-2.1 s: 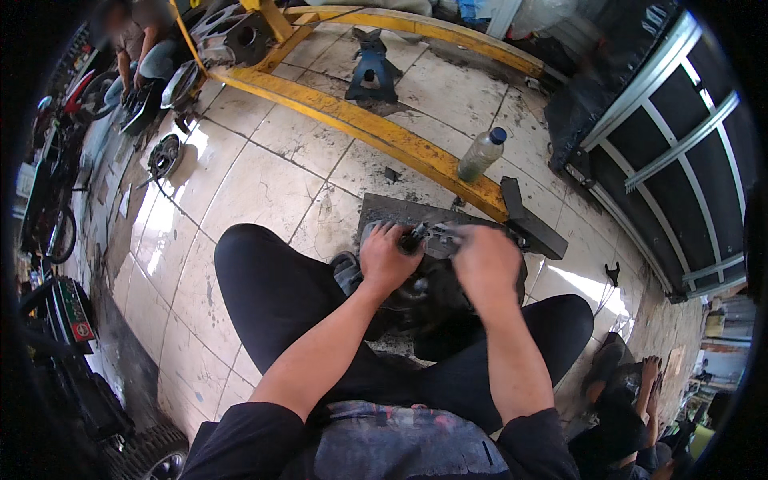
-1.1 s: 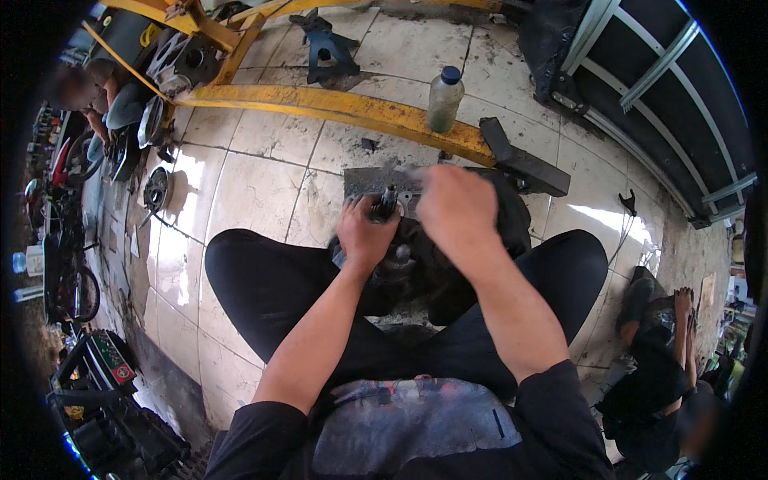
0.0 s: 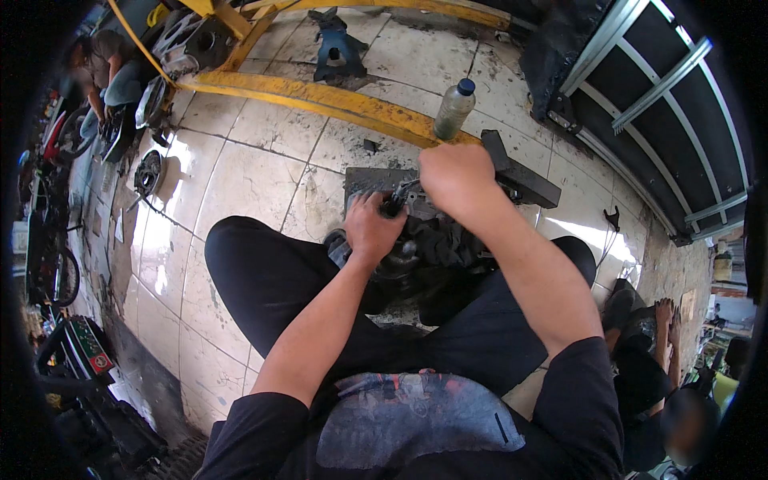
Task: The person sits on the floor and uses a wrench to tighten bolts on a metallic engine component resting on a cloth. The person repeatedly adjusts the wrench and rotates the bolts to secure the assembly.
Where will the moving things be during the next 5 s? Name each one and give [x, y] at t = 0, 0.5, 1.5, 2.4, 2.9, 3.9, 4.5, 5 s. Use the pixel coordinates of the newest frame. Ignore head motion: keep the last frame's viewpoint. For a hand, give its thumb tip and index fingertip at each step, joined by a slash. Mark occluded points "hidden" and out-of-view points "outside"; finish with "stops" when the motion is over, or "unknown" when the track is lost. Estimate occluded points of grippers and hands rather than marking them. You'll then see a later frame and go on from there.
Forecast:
slim silver metal hand tool: [413, 186] [409, 185] [414, 176] [405, 189] [409, 183] [404, 185] [413, 181] [438, 153]
right hand: [431, 174]/[434, 176] [429, 171]/[430, 168] [439, 168]/[442, 169] [422, 167]/[425, 169] [428, 172]/[429, 171] [421, 175]/[419, 168] [434, 170]/[435, 169] [448, 158]/[456, 162]

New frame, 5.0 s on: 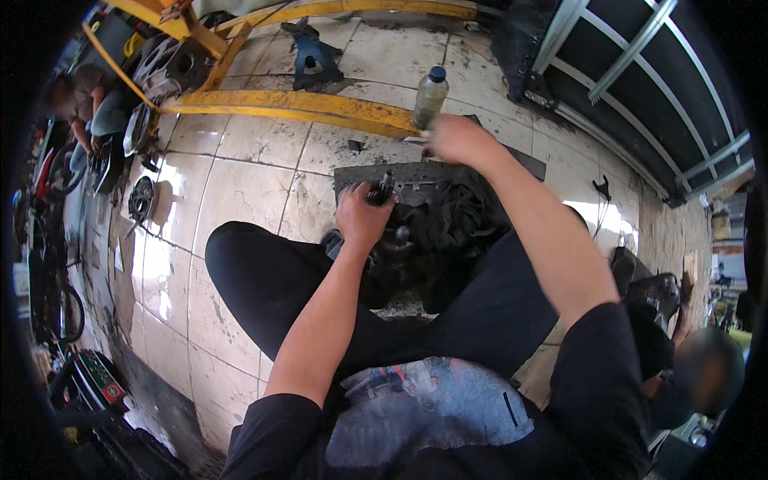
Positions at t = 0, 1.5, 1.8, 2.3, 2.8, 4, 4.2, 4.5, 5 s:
slim silver metal hand tool: [418, 140] [427, 138] [426, 136] [410, 130] [401, 128] [424, 152] [413, 191] [420, 191] [439, 199]
dark greasy cloth: [458, 216] [458, 216] [458, 216] [458, 216] [458, 216] [447, 241] [483, 193] stops
left hand: [391, 197]/[371, 188] [374, 174]/[376, 175] [374, 166]/[376, 176] [380, 176]/[382, 187] [377, 177]/[379, 184] [435, 287]/[441, 275] [368, 225]/[372, 215] [359, 220]/[361, 203] [379, 201]/[369, 185]
right hand: [427, 144]/[436, 147] [446, 103]/[433, 118] [406, 117]/[413, 137] [380, 123]/[390, 140] [374, 128]/[384, 142] [429, 165]/[431, 160] [421, 206]/[419, 203] [425, 201]/[423, 200] [452, 211]/[451, 210]

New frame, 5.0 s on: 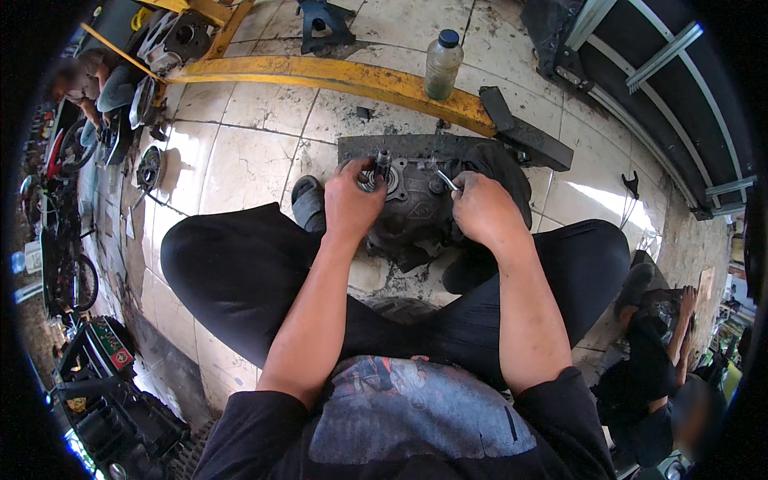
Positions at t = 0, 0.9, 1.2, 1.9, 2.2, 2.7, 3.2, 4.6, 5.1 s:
slim silver metal hand tool: [448, 181] [445, 182] [448, 181] [444, 182] [448, 182] [446, 181] [443, 179] [415, 192] [453, 172]
left hand: [380, 179]/[370, 160] [382, 174]/[366, 162] [382, 178]/[368, 163] [383, 174]/[368, 164] [381, 175]/[367, 163] [378, 181]/[383, 168] [369, 183]/[380, 174] [377, 179]/[369, 178] [376, 183]/[366, 172]
right hand: [460, 197]/[461, 195] [456, 197]/[459, 197] [453, 194]/[460, 195] [450, 194]/[457, 193] [452, 194]/[460, 192] [449, 194]/[457, 190] [446, 191]/[455, 187] [432, 202]/[430, 197] [450, 186]/[461, 184]

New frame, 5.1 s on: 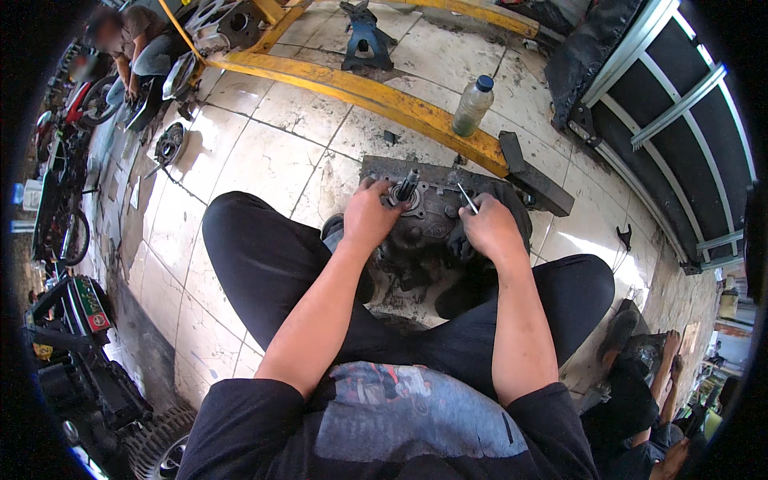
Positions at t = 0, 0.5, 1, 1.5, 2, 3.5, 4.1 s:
slim silver metal hand tool: [468, 200] [466, 206] [483, 191] [493, 189] [506, 179] [458, 185] [463, 186]
dark greasy cloth: [499, 204] [499, 204] [499, 204] [477, 226] [469, 220] [431, 220] [428, 217]
left hand: [397, 201]/[389, 189] [394, 203]/[392, 197] [363, 179]/[362, 180] [372, 181]/[375, 175] [455, 239]/[443, 204] [397, 208]/[391, 197] [397, 233]/[388, 198]
right hand: [464, 213]/[473, 213] [465, 215]/[474, 217] [480, 212]/[486, 212] [482, 216]/[494, 213] [473, 194]/[493, 199] [444, 202]/[445, 209] [446, 202]/[449, 210]

